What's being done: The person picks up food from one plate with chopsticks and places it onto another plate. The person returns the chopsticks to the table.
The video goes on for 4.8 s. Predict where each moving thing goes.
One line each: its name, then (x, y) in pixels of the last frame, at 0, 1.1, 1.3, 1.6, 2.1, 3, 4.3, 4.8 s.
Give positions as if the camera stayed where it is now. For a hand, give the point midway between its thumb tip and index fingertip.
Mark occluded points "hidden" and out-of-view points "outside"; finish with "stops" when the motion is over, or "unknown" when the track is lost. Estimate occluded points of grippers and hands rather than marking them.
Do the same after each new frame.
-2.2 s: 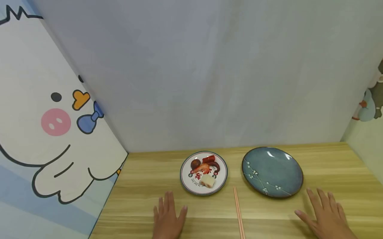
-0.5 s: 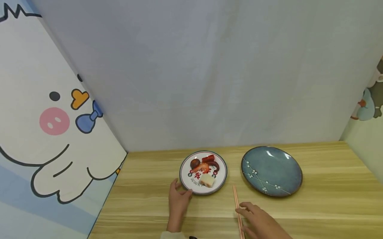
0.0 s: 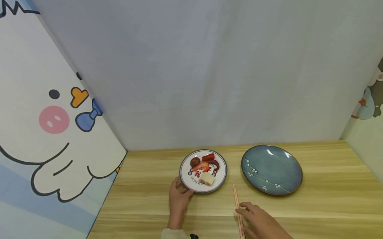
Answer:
pair of pink chopsticks: (239, 213) (239, 213) (239, 213) (241, 216) (248, 222) hidden (252, 190) (250, 187)
right hand: (233, 215) (232, 216) (231, 217) (234, 220) (237, 225) unknown

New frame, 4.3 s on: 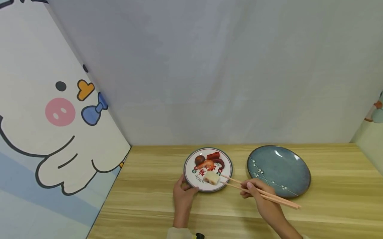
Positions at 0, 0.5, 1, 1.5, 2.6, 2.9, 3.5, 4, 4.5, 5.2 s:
pair of pink chopsticks: (259, 192) (257, 188) (251, 184) (244, 181) (238, 180) (238, 180) (237, 181) (237, 181) stops
right hand: (239, 179) (238, 175) (231, 172) (226, 169) stops

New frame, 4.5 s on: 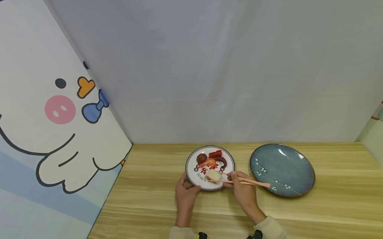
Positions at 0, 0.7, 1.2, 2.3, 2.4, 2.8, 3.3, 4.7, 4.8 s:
pair of pink chopsticks: (240, 180) (243, 180) (239, 180) (241, 178) (242, 178) (244, 178) (246, 178) (255, 178) (256, 178)
white dumpling-like food roll: (213, 175) (213, 175) (213, 175) (214, 175) (214, 175) (214, 174) (215, 174) (221, 170) (222, 170)
right hand: (226, 170) (227, 169) (223, 169) (227, 168) (227, 168) (228, 168) (230, 168) (238, 166) (238, 166)

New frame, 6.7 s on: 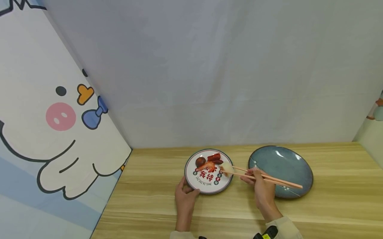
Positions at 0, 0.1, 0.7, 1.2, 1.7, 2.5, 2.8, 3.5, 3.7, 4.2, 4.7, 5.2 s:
pair of pink chopsticks: (262, 178) (263, 178) (271, 177) (279, 177) (288, 178) (297, 179) (299, 179) (306, 179) (308, 179) (312, 180) (316, 179) (320, 179)
white dumpling-like food roll: (226, 169) (227, 169) (234, 165) (242, 164) (251, 163) (260, 162) (261, 162) (268, 161) (270, 161) (275, 160) (278, 159) (282, 158)
right hand: (244, 165) (244, 165) (253, 163) (261, 163) (270, 162) (278, 163) (280, 163) (287, 162) (288, 162) (293, 162) (296, 161) (300, 161)

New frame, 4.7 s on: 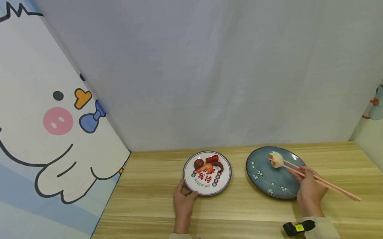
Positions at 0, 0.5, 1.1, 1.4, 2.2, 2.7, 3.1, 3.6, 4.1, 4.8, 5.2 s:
pair of pink chopsticks: (314, 179) (318, 179) (319, 179) (320, 179) (319, 179) (316, 177) (316, 176) (323, 177) (319, 175) (309, 175) (294, 172)
right hand: (293, 161) (298, 162) (299, 162) (300, 163) (298, 162) (296, 161) (296, 161) (302, 158) (295, 157) (282, 157) (268, 158)

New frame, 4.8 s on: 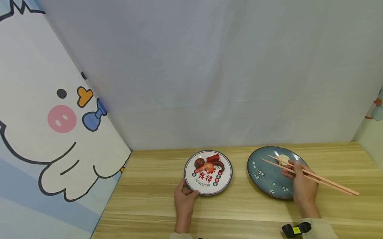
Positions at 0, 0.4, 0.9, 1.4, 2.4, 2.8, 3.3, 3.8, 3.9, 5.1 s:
pair of pink chopsticks: (311, 176) (296, 173) (281, 173) (268, 172) (256, 169) (255, 168) (250, 167) (248, 167) (247, 167) (242, 166)
right hand: (283, 157) (269, 158) (255, 159) (246, 159) (238, 157) (236, 158) (234, 157) (232, 157) (232, 157) (228, 158)

